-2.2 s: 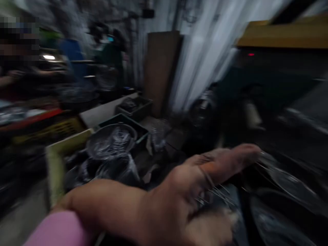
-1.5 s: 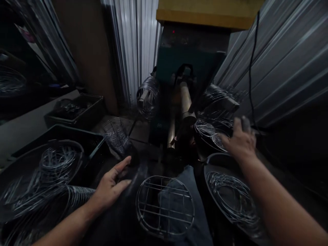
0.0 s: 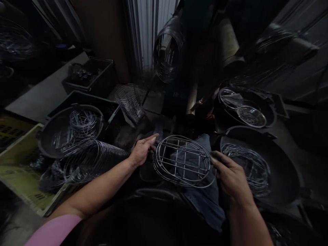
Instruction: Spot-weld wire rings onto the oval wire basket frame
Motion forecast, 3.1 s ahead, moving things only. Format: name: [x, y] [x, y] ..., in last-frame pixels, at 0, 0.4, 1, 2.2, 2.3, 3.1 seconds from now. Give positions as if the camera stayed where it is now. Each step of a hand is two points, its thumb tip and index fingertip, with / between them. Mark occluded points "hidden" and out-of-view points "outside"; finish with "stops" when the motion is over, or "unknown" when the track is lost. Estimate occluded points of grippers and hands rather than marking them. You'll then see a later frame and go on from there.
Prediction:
oval wire ring: hidden [194, 161] [183, 160] [182, 163] [182, 164] [181, 161]
left hand: [156, 137]/[158, 135] [157, 136]/[160, 133] [161, 144]/[160, 133] [160, 153]/[163, 139] [160, 154]/[163, 140] [157, 166]/[162, 138]

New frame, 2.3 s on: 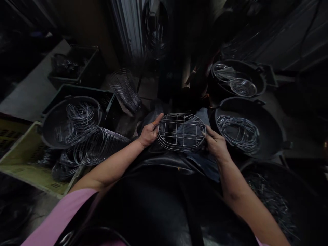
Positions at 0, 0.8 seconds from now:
left hand: [161, 127]/[162, 114] [160, 137]/[162, 113]

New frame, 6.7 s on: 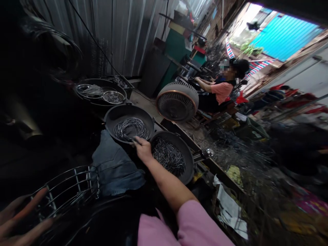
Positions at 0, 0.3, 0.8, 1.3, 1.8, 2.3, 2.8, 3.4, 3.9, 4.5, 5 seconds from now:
oval wire basket frame: hidden hidden [45, 178] [43, 185] [40, 168] [25, 149] [20, 144] [17, 138] [13, 139] [14, 140] [17, 163]
bunch of short wire pieces: [131, 139] [118, 146] [80, 176] [56, 187] [51, 173] [34, 156] [28, 146] [28, 142] [63, 171] [57, 184] [26, 198]
right hand: [134, 143]/[132, 139] [117, 147]/[112, 144] [78, 182]/[71, 172] [57, 193]/[50, 190] [55, 176]/[46, 178] [42, 154]/[32, 159] [33, 146]/[24, 149] [36, 143]/[28, 135] [62, 176]/[54, 169] [56, 186]/[55, 182] [25, 199]/[15, 204]

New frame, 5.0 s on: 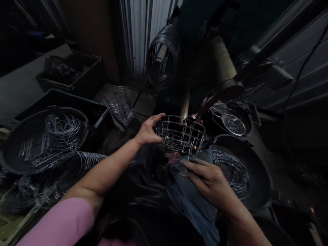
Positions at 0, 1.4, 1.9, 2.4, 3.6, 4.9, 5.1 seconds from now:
oval wire basket frame: [180, 134] [192, 134] [195, 126] [194, 122] [184, 128] [189, 131] [189, 129]
bunch of short wire pieces: [184, 167] [187, 143] [190, 131] [191, 123] [190, 179] [188, 140] [189, 133]
left hand: [166, 140]/[165, 114] [179, 144]/[179, 119] [181, 135]/[180, 110] [182, 129]/[180, 105] [174, 138]/[168, 115] [180, 143]/[181, 116] [182, 137]/[182, 111]
right hand: [185, 169]/[177, 163] [194, 145]/[185, 142] [195, 133]/[187, 131] [195, 125]/[189, 122] [190, 180]/[184, 173] [194, 143]/[185, 138] [195, 136]/[186, 132]

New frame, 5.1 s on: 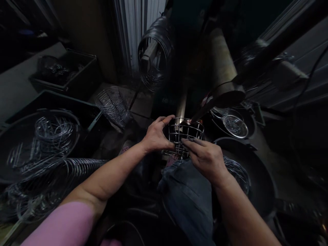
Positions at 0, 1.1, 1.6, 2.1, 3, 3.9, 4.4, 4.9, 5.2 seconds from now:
oval wire basket frame: [183, 137] [181, 124] [179, 130] [165, 158] [172, 161] [182, 136] [183, 134] [182, 129] [180, 125]
bunch of short wire pieces: [183, 142] [185, 155] [191, 182] [186, 195] [170, 168] [183, 141] [184, 138] [184, 131] [192, 141]
left hand: [175, 146]/[175, 117] [179, 129]/[173, 102] [169, 146]/[160, 118] [157, 172]/[159, 136] [161, 171]/[167, 141] [174, 142]/[177, 115] [175, 141]/[177, 113] [177, 133]/[177, 107] [177, 128]/[176, 104]
right hand: [190, 146]/[180, 141] [188, 156]/[184, 151] [192, 185]/[187, 175] [189, 195]/[183, 180] [175, 177]/[168, 165] [190, 144]/[182, 140] [191, 142]/[182, 138] [188, 132]/[183, 129] [197, 144]/[193, 132]

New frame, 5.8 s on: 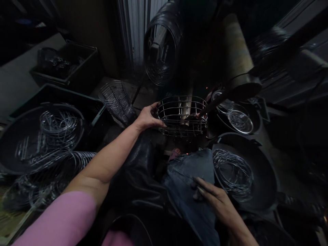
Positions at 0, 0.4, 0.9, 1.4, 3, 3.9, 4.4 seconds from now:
oval wire basket frame: [182, 116] [176, 146] [184, 146] [194, 134] [191, 118] [182, 154] [186, 144]
bunch of short wire pieces: [195, 187] [178, 184] [181, 154] [189, 143] [192, 154] [189, 182] [186, 154]
left hand: [166, 126]/[161, 103] [161, 155]/[163, 124] [172, 157]/[174, 126] [180, 145]/[180, 116] [182, 130]/[171, 99] [177, 164]/[176, 132] [178, 154]/[180, 125]
right hand: [200, 187]/[192, 179] [180, 187]/[173, 180] [186, 162]/[178, 151] [196, 146]/[187, 142] [196, 157]/[191, 152] [190, 187]/[186, 182] [190, 159]/[183, 151]

